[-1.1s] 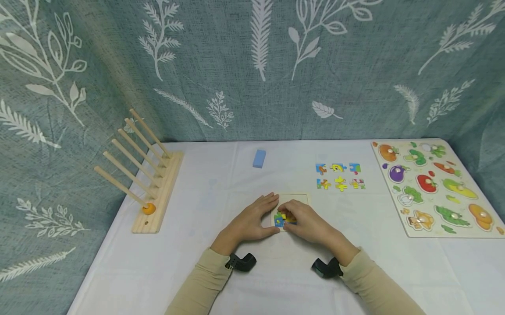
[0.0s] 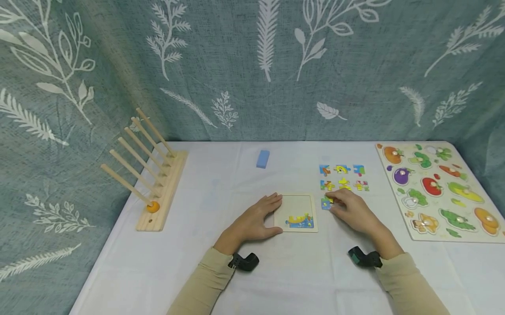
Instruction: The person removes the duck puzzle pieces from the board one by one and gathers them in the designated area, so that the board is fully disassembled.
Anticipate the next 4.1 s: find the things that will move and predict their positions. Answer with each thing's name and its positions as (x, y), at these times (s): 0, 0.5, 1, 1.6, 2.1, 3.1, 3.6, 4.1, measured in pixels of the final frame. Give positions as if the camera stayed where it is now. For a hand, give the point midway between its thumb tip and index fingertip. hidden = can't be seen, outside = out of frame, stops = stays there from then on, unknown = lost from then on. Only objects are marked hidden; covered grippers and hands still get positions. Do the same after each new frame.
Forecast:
yellow and blue edge puzzle piece: (296, 221) (296, 221) (296, 221) (296, 221) (296, 221) (296, 221) (310, 214) (344, 206)
right hand: (315, 200) (316, 200) (316, 199) (304, 203) (283, 216) (283, 220) (298, 211) (330, 203)

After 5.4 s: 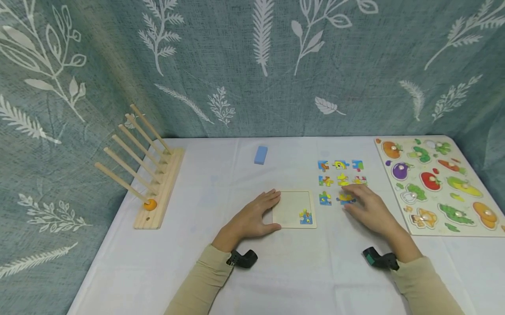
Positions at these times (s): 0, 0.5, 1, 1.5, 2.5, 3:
blue and yellow corner puzzle piece: (305, 217) (305, 217) (305, 217) (305, 217) (323, 207) hidden
right hand: (330, 196) (310, 205) (295, 212) (293, 215) (310, 203) unknown

